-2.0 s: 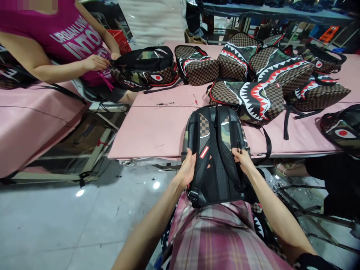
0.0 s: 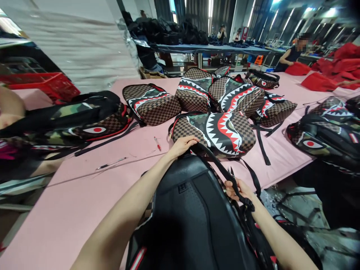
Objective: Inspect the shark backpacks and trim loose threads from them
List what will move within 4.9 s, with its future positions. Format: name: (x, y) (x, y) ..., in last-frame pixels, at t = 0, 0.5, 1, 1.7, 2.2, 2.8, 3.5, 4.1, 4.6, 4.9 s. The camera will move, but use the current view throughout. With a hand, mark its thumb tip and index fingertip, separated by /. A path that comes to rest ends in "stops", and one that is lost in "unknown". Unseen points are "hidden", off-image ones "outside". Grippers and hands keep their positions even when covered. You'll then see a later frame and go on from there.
shark backpack with black padded back: (188, 218) (193, 222) (199, 227) (197, 245) (194, 237) (194, 243) (183, 259) outside stops
small black thread snips: (232, 175) (244, 178) (245, 180) (246, 182) (246, 190) (253, 198) (203, 255) outside outside outside
left hand: (196, 141)/(199, 143) (202, 144)/(196, 150) (171, 209)/(166, 184) (119, 191)/(124, 190) (119, 189)/(124, 188) (116, 193)/(121, 196) outside outside outside outside
right hand: (226, 182)/(230, 186) (238, 179)/(235, 185) unknown

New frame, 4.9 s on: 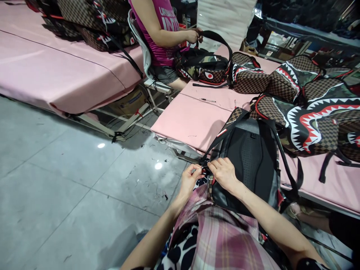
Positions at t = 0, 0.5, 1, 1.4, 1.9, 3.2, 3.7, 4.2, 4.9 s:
shark backpack with black padded back: (247, 165) (248, 165) (254, 165) (254, 167) (256, 169) (256, 170) (256, 169) (239, 168) (234, 163)
small black thread snips: (208, 167) (230, 166) (224, 169) (224, 175) (232, 205) (240, 192) (241, 187) (268, 174) (262, 141)
left hand: (203, 169)/(202, 171) (203, 161)/(203, 163) (220, 159)/(221, 161) (224, 161)/(222, 161) (226, 166)/(224, 164) (228, 179)/(228, 185) (227, 179)/(230, 184) unknown
right hand: (210, 166)/(209, 165) (225, 170)/(226, 163) (228, 166)/(220, 161) (229, 170)/(223, 170) (236, 193)/(230, 192) (236, 187)/(233, 188) (236, 183)/(234, 181) (261, 169)/(255, 171) (264, 142)/(260, 142)

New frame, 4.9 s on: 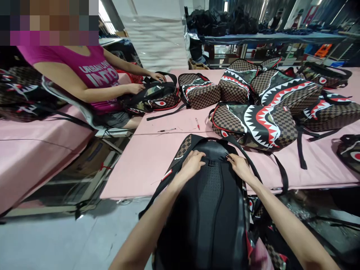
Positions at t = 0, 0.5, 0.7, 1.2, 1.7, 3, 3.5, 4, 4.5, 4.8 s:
shark backpack with black padded back: (204, 201) (204, 200) (203, 202) (203, 207) (203, 210) (203, 208) (203, 208) (210, 208) (209, 207) (208, 206)
small black thread snips: (227, 157) (225, 157) (223, 160) (220, 190) (221, 195) hidden hidden hidden hidden hidden
left hand: (204, 162)/(208, 156) (205, 155)/(202, 160) (209, 151)/(203, 159) (208, 163)/(202, 169) (212, 173)/(215, 173) (205, 167)/(207, 162) (204, 170)/(205, 165) (205, 209)/(210, 208) (204, 205)/(208, 204) (204, 202)/(208, 203)
right hand: (229, 158)/(226, 159) (226, 157)/(224, 158) (218, 164)/(224, 165) (226, 185)/(221, 183) (230, 190)/(218, 183) (214, 166)/(214, 166) (218, 165)/(215, 161) (225, 196)/(224, 191) (217, 193)/(215, 193) (215, 192)/(215, 194)

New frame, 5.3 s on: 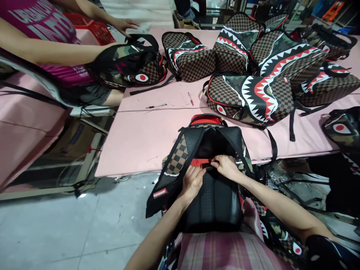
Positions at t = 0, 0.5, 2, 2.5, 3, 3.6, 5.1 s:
shark backpack with black padded back: (208, 175) (208, 176) (209, 185) (202, 170) (208, 180) (208, 181) (222, 167)
small black thread snips: hidden hidden (222, 156) (257, 186) (270, 196) (262, 192) (230, 231)
left hand: (202, 172)/(206, 172) (201, 172)/(207, 171) (203, 164)/(208, 157) (216, 153)/(216, 141) (198, 171)/(197, 160) (239, 199)/(240, 194) (214, 217)/(209, 198)
right hand: (212, 162)/(212, 163) (211, 163)/(211, 163) (219, 165)/(218, 156) (259, 188)/(258, 180) (279, 191)/(266, 187) (268, 183)/(262, 184) (228, 225)/(225, 219)

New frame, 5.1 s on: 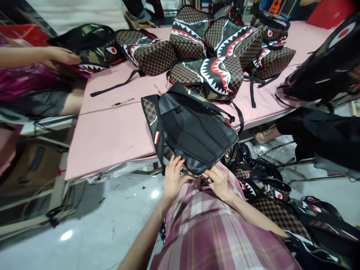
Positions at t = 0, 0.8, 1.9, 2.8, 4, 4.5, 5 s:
shark backpack with black padded back: (191, 131) (192, 121) (187, 119) stops
small black thread snips: (209, 180) (239, 129) (192, 164) (192, 164) (188, 162) stops
left hand: (193, 174)/(185, 159) (176, 157)/(178, 154) (183, 166)/(183, 167) (182, 167)/(184, 168) (183, 165)/(185, 166) (178, 168)/(181, 168) (182, 167)/(184, 166)
right hand: (205, 176)/(204, 173) (235, 130)/(234, 131) (192, 165)/(193, 162) (191, 166)/(191, 163) (194, 164)/(190, 158) stops

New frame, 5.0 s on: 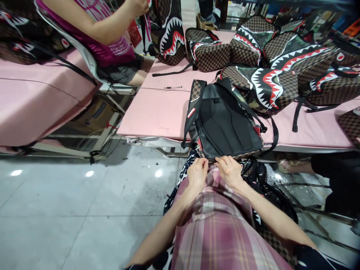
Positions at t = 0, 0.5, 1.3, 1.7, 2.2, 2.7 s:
small black thread snips: (214, 162) (213, 162) (212, 161) (213, 161) (216, 175) (213, 172)
left hand: (206, 162)/(207, 162) (205, 163)/(206, 163) (205, 163)/(208, 162) (205, 165)/(207, 166) (204, 178)/(203, 182) (204, 177)/(204, 180)
right hand: (216, 163)/(216, 159) (218, 164)/(216, 159) (218, 162)/(215, 160) (217, 160)/(217, 162) (215, 175)/(216, 180) (213, 169)/(214, 176)

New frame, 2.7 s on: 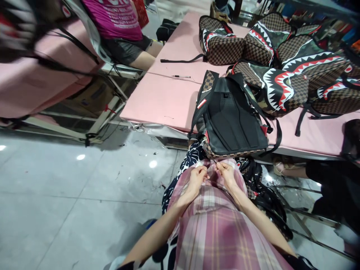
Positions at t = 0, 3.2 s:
shark backpack with black padded back: (232, 117) (231, 131)
small black thread snips: (217, 166) (283, 153)
left hand: (208, 170)/(208, 172) (197, 145)/(199, 148)
right hand: (217, 163)/(217, 170) (277, 150)/(270, 145)

